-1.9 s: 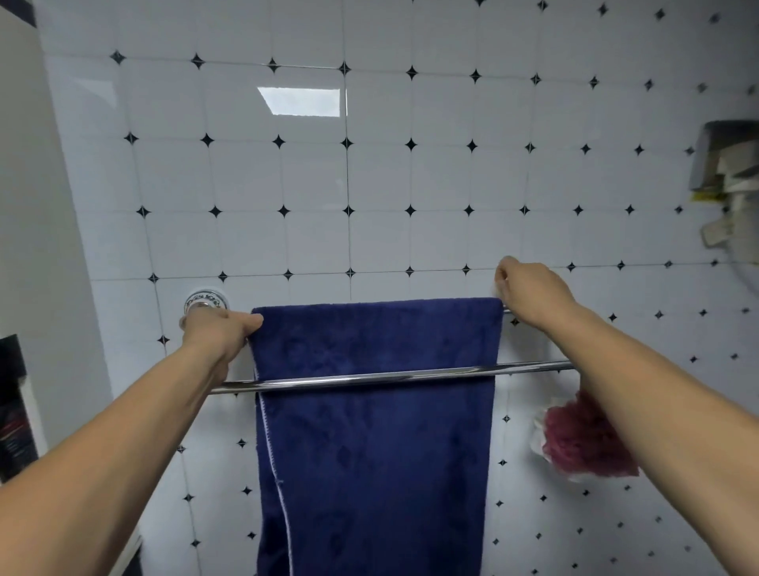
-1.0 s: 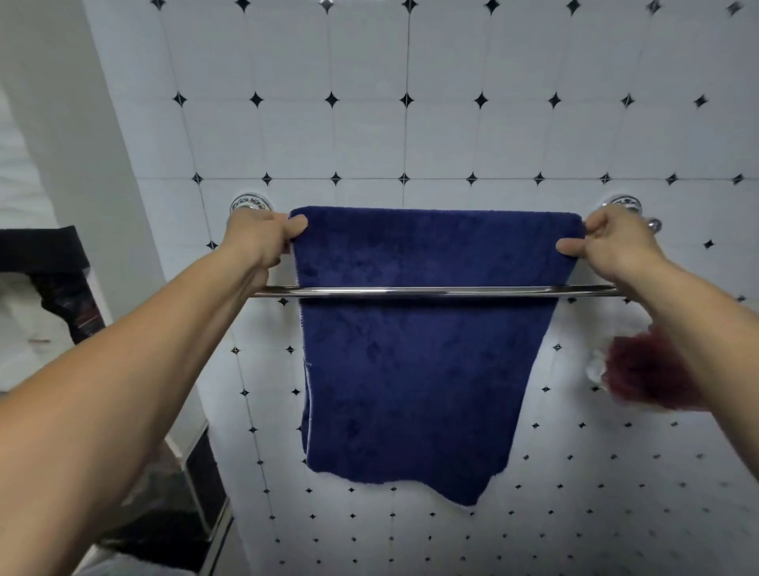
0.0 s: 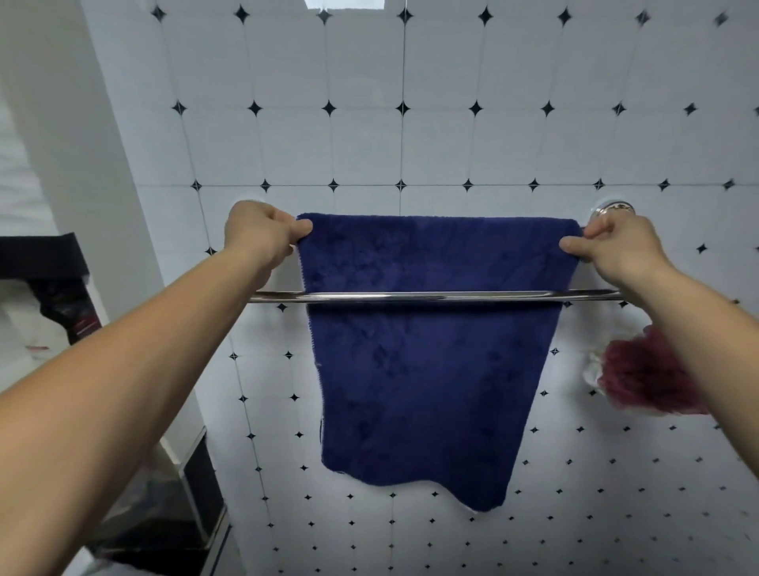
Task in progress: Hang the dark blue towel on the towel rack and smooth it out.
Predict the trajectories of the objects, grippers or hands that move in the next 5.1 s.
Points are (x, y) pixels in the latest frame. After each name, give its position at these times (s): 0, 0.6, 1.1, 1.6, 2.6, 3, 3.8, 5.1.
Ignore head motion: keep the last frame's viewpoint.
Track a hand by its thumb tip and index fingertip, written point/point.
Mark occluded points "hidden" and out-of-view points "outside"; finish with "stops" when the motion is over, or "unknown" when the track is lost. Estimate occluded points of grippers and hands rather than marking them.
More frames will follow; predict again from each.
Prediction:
dark blue towel: (429, 350) (430, 350) (434, 348) (433, 335) (416, 317) (413, 315) (416, 316) (360, 433)
left hand: (312, 225)/(297, 229) (321, 252)/(305, 215) (320, 246)/(328, 225) (364, 389)/(354, 363) (334, 440)/(332, 439) (319, 445)/(306, 453) (334, 461)/(336, 454) (312, 504)/(307, 470)
right hand: (560, 243)/(585, 239) (563, 241)/(581, 224) (556, 239)/(559, 226) (495, 412)/(497, 380) (478, 458)/(489, 429) (476, 455)/(479, 441) (495, 474)/(490, 462) (489, 505)/(503, 494)

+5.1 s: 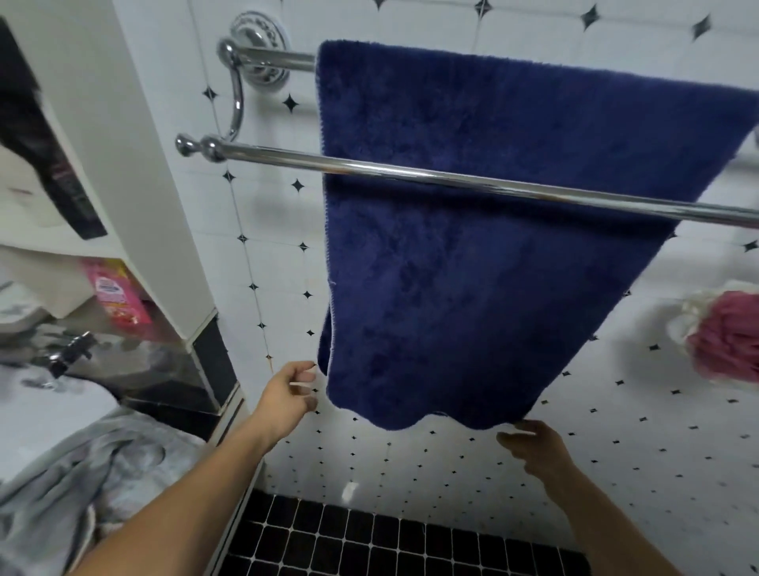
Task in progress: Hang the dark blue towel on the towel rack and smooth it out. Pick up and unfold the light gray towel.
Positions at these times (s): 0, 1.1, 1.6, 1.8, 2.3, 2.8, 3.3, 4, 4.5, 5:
light gray towel: (83, 481) (83, 481) (54, 564) (49, 537) (24, 562) (78, 548) outside outside (396, 553) (302, 559)
left hand: (313, 403)/(312, 369) (215, 410)/(213, 395) outside outside outside (88, 308)/(117, 325) (381, 537)/(373, 460) (583, 470)/(560, 320) (276, 497)/(286, 465) (377, 383)/(404, 325)
right hand: (498, 438)/(515, 430) (419, 435)/(434, 443) (112, 503)/(124, 509) outside/(45, 565) (33, 468)/(48, 473) (68, 391)/(181, 314) (470, 303)/(462, 282) (491, 446)/(479, 404) (696, 383)/(682, 349) (422, 364)/(435, 338)

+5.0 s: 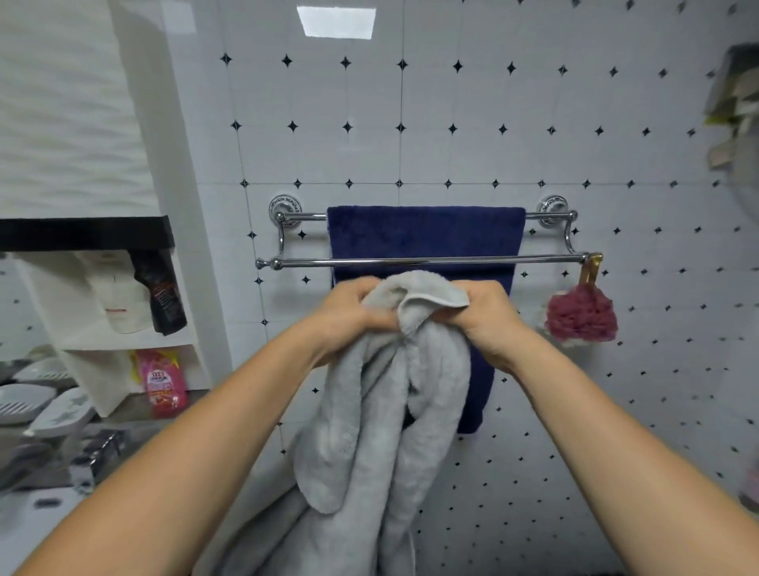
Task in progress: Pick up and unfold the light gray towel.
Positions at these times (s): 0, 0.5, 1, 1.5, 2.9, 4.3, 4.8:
light gray towel: (374, 457) (456, 417) (444, 457) (366, 464) (418, 493) (296, 453) (302, 484)
left hand: (401, 326)/(405, 307) (323, 405)/(326, 404) (413, 322)/(425, 333) (363, 307)/(368, 322) (405, 368)/(418, 350) (285, 294)/(291, 288) (280, 303)/(292, 300)
right hand: (415, 312)/(417, 303) (499, 301)/(500, 293) (431, 315)/(430, 322) (387, 357)/(384, 305) (403, 365)/(433, 367) (349, 408)/(353, 405) (351, 467)/(355, 456)

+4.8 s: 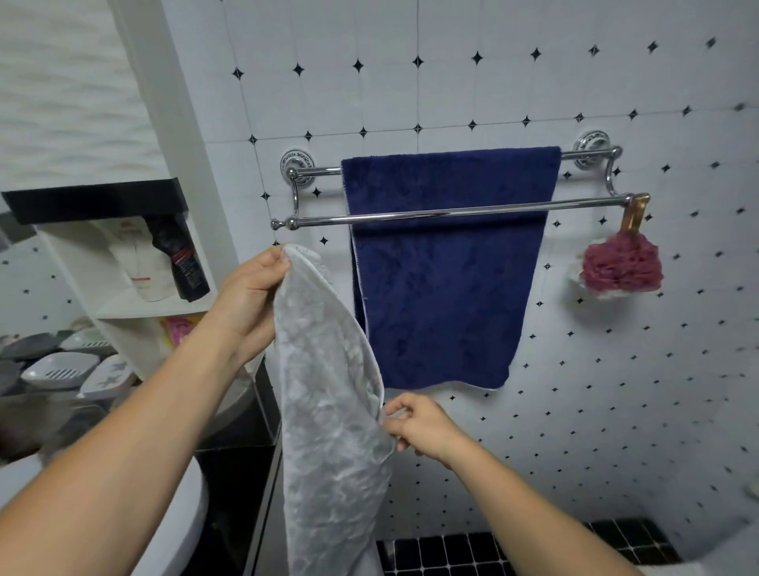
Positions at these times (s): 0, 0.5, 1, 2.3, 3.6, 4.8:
light gray towel: (332, 439) (349, 457) (360, 448) (397, 434) (393, 445) (426, 393)
left hand: (298, 261)/(309, 258) (317, 279)/(328, 280) (325, 303)/(334, 303) (272, 315)/(279, 313) (317, 331)/(323, 330) (326, 289)/(328, 295)
right hand: (379, 423)/(383, 413) (378, 441)/(372, 442) (430, 408)/(418, 403) (504, 411)/(509, 398) (509, 338)/(518, 341) (542, 301)/(546, 307)

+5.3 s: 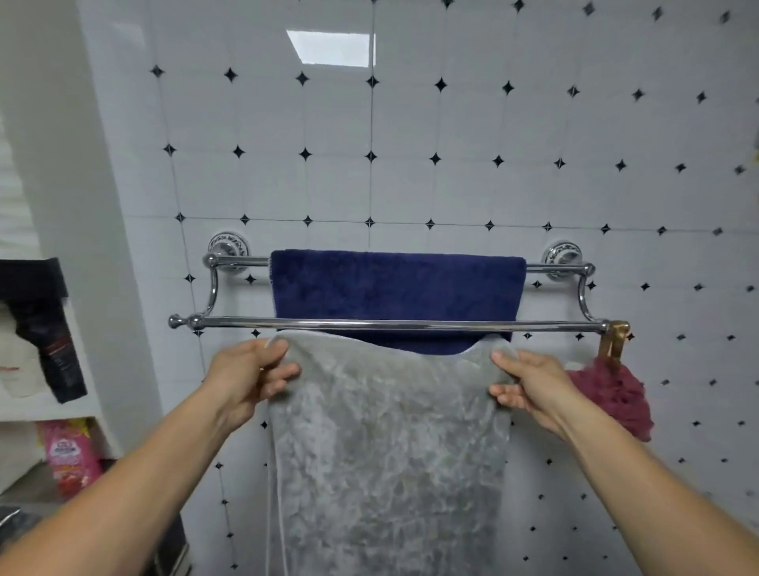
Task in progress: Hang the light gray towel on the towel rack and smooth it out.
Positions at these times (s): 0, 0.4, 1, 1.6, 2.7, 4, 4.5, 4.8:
light gray towel: (389, 463) (391, 427) (382, 421) (378, 434) (376, 500) (379, 426) (380, 440) (387, 438)
left hand: (285, 346)/(281, 348) (285, 326)/(291, 303) (299, 313)/(275, 309) (292, 309)/(284, 328) outside (266, 352)/(259, 367) (273, 372)/(265, 359) (273, 410)/(265, 391)
right hand: (490, 355)/(490, 358) (501, 333)/(505, 307) (497, 310)/(504, 312) (504, 312)/(500, 338) outside (470, 366)/(473, 360) (486, 353)/(484, 352) (493, 383)/(492, 382)

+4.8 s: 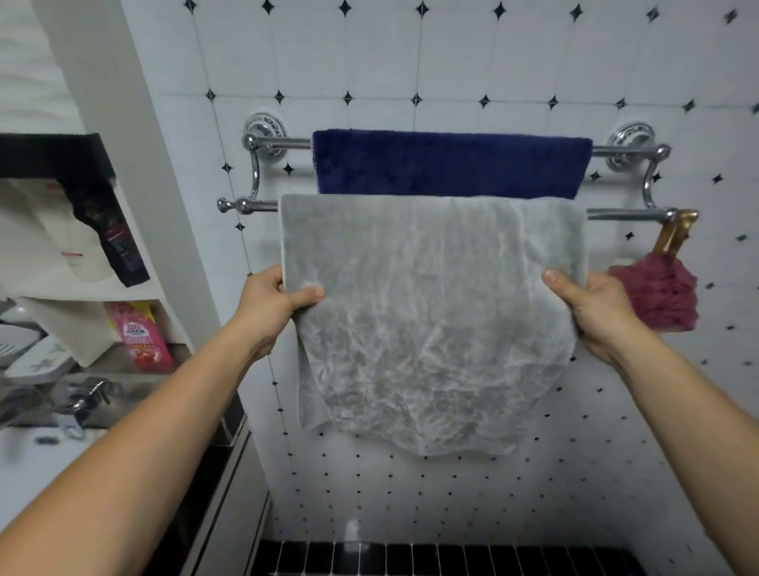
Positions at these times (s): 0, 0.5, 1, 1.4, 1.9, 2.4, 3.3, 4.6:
light gray towel: (433, 321) (413, 325) (406, 318) (413, 321) (416, 324) (416, 325) (428, 318) (452, 333)
left hand: (323, 294)/(315, 278) (261, 188)/(332, 212) (271, 186)/(314, 208) (320, 194)/(320, 211) (310, 206)/(306, 205) (296, 211)/(295, 210) (301, 224)/(295, 224) (345, 305)/(340, 304)
right hand: (543, 272)/(541, 271) (493, 190)/(498, 172) (346, 187)/(348, 195) (346, 196)/(350, 202) (468, 206)/(472, 207) (558, 225)/(556, 215) (581, 233)/(598, 228) (552, 320)/(548, 310)

